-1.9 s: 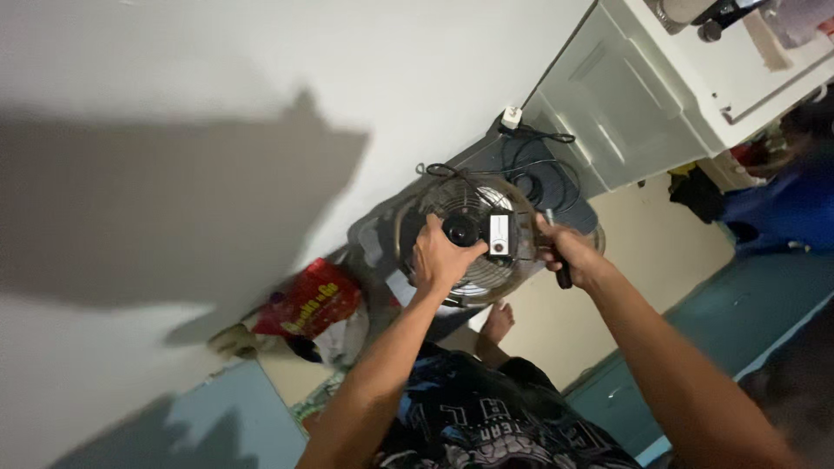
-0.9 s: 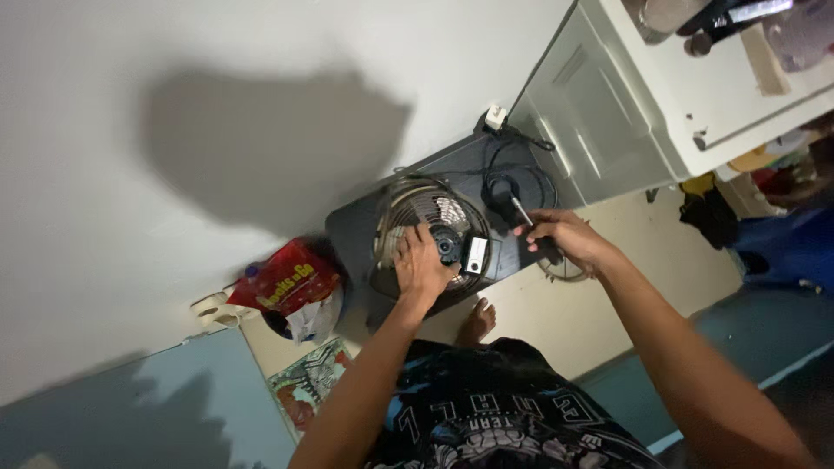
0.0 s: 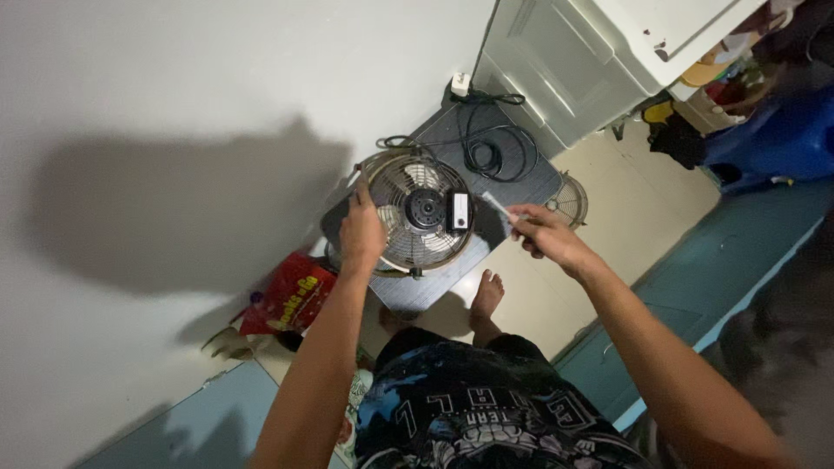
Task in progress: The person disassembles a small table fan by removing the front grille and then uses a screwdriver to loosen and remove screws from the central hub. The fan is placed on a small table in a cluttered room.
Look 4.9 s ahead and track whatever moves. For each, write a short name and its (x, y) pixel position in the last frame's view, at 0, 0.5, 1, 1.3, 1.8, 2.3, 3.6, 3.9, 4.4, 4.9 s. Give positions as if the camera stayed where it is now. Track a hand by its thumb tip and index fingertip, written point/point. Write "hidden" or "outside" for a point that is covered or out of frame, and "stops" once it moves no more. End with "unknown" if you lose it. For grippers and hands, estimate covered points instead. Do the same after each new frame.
black-handled screwdriver: (513, 220) (491, 203) (478, 191) (471, 191) (459, 189) (468, 200) (462, 205) (457, 202) (458, 192) (430, 190)
left hand: (375, 217)/(356, 175) (369, 212)/(350, 178) (370, 220)/(350, 183) (370, 218)/(350, 181) (372, 218)/(354, 183) (378, 224)/(356, 185) (392, 236)/(366, 187) (392, 235)/(367, 185) (389, 227)/(358, 181) (426, 203)/(422, 194)
right hand: (516, 221)/(504, 214) (498, 207)/(496, 203) (481, 197)/(479, 187) (475, 199)/(472, 191) (469, 203)/(454, 189) (462, 206)/(471, 209) (453, 213)/(463, 222) (470, 218)/(474, 216) (458, 198)/(470, 194) (421, 206)/(442, 189)

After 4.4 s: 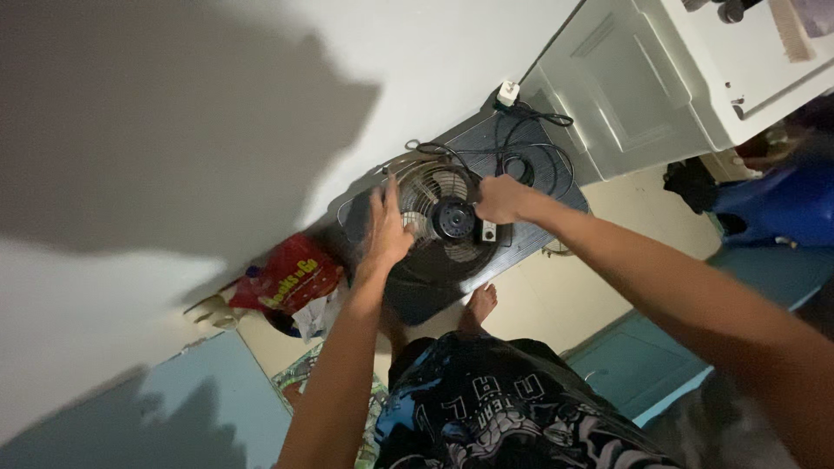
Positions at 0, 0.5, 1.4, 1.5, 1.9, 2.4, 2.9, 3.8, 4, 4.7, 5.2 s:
small metal table fan: (443, 220) (424, 209) (435, 214) (436, 212) (437, 221) stops
black-handled screwdriver: (481, 202) (456, 195) (472, 205) (479, 202) (472, 204) (475, 211) (483, 209) stops
left hand: (408, 225)/(387, 175) (450, 208)/(447, 198) (459, 213)/(457, 206) (460, 214)/(461, 207) (466, 212)/(466, 207) (471, 213)/(468, 207) (472, 215)/(466, 211) (474, 216)/(462, 209) (471, 215)/(460, 210) (474, 211)/(464, 208) (473, 214)/(467, 210)
right hand: (481, 208)/(491, 206) (446, 210)/(467, 197) (474, 221)/(471, 206) (476, 208)/(483, 212) (482, 216)/(479, 205) (482, 227)/(488, 224) (479, 209)/(484, 220) (489, 220)/(486, 216) (487, 220)/(478, 211) (488, 227)/(483, 215) (489, 202)/(496, 214)

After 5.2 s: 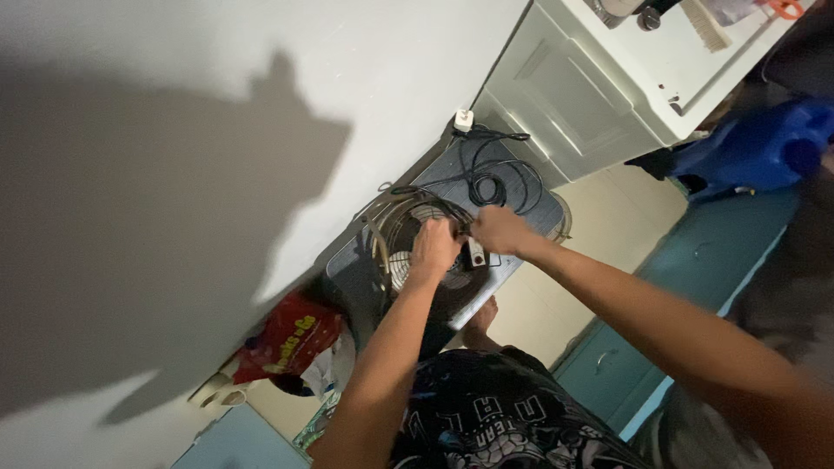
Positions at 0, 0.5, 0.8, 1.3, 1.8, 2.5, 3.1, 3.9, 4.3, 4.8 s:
small metal table fan: (431, 250) (431, 255) (432, 258) (432, 261) (435, 260) (434, 262) (432, 258) (446, 275) (448, 275) (443, 270)
black-handled screwdriver: (470, 231) (476, 231) (475, 220) (474, 222) (469, 228) (458, 234) (440, 229) (461, 241) (461, 242) (451, 242)
left hand: (462, 238)/(455, 234) (456, 241)/(453, 235) (429, 231)/(446, 213) (418, 243)/(440, 220) (415, 248)/(434, 223) (415, 247)/(425, 221) (400, 257)/(392, 218) (454, 262)/(448, 243) (452, 251)/(445, 249) (446, 244)/(444, 236)
right hand: (475, 225)/(484, 235) (492, 239)/(474, 226) (487, 222)/(473, 214) (482, 227)/(471, 217) (474, 231)/(464, 221) (472, 245)/(463, 231) (454, 234)/(452, 231) (473, 247)/(479, 243) (458, 239)/(473, 249) (469, 250)/(469, 241)

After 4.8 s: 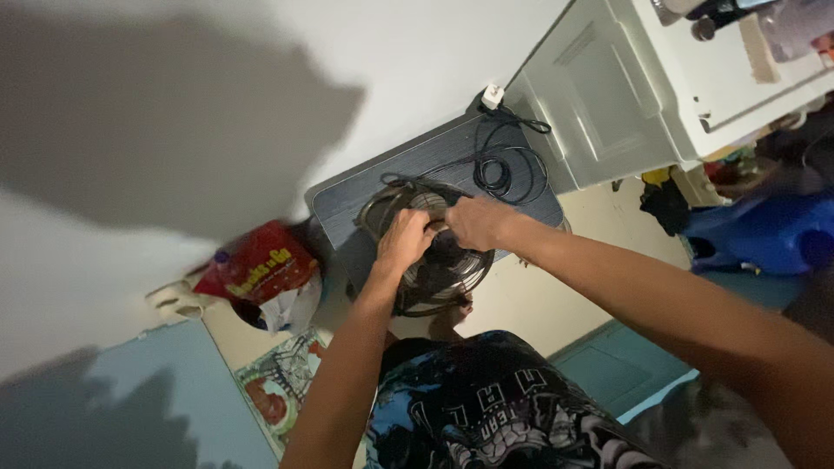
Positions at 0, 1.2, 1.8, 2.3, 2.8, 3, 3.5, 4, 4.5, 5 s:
small metal table fan: (433, 249) (444, 232) stops
black-handled screwdriver: (448, 223) (471, 194) (463, 205) (477, 203) (466, 203) (472, 203) (468, 203) (464, 213) stops
left hand: (443, 224)/(443, 216) (405, 231)/(392, 201) (456, 221)/(444, 208) (459, 213)/(449, 208) (459, 214)/(442, 209) (461, 214)/(443, 211) (459, 215)/(456, 205) (450, 216)/(447, 212) (453, 217)/(442, 213) (451, 222)/(452, 208)
right hand: (464, 236)/(466, 228) (466, 200)/(475, 196) (471, 210)/(478, 206) (469, 200)/(480, 212) (468, 211)/(465, 213) (467, 207)/(478, 203) (462, 205)/(467, 208) (456, 210)/(460, 210) (463, 217)/(477, 210) (471, 225)/(478, 219)

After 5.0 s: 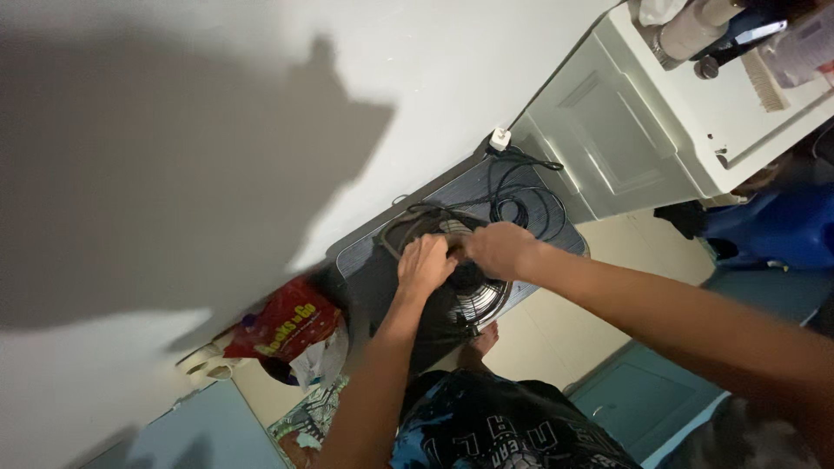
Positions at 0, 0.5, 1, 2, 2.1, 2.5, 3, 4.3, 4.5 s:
black-handled screwdriver: (465, 248) (477, 246) (482, 245) (475, 252) (473, 253) (479, 256) (473, 253) (486, 251) (479, 253)
right hand: (478, 258)/(485, 251) (477, 246)/(485, 247) (469, 245)/(476, 240) (491, 261)/(488, 252) (489, 260)/(489, 254) (481, 257)/(486, 264) (497, 266)/(474, 245) (483, 243)/(484, 245) (487, 252)/(486, 241)

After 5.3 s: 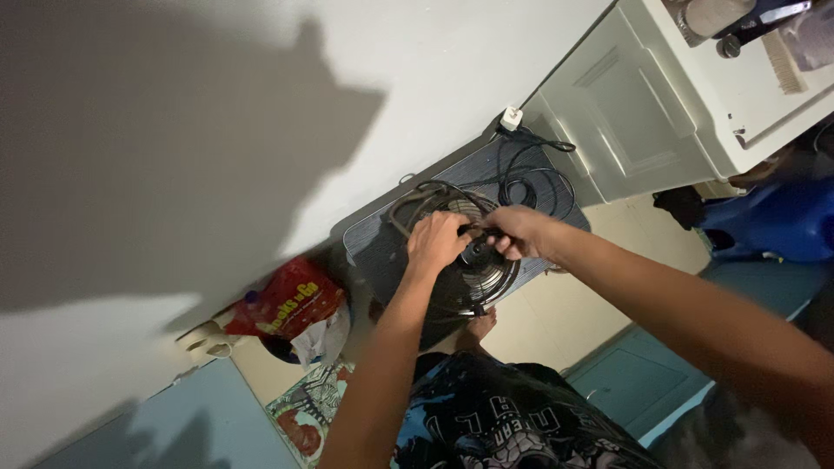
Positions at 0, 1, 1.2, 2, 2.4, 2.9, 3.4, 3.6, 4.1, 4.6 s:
black-handled screwdriver: (490, 231) (503, 215) (498, 224) (472, 240) (476, 236) (469, 238) (468, 231) (475, 232) (473, 233) (455, 241)
left hand: (471, 236)/(465, 223) (429, 230)/(441, 208) (441, 254)/(440, 229) (449, 265)/(446, 245) (449, 262)/(447, 244) (445, 259)/(447, 242) (454, 255)/(450, 241) (451, 256)/(451, 240) (451, 258)/(452, 242) (450, 247)/(450, 246)
right hand: (485, 226)/(483, 237) (509, 216)/(505, 218) (503, 224)/(499, 226) (474, 244)/(473, 238) (478, 238)/(475, 231) (475, 248)/(471, 236) (470, 237)/(467, 228) (474, 236)/(471, 229) (477, 237)/(474, 231) (461, 251)/(457, 241)

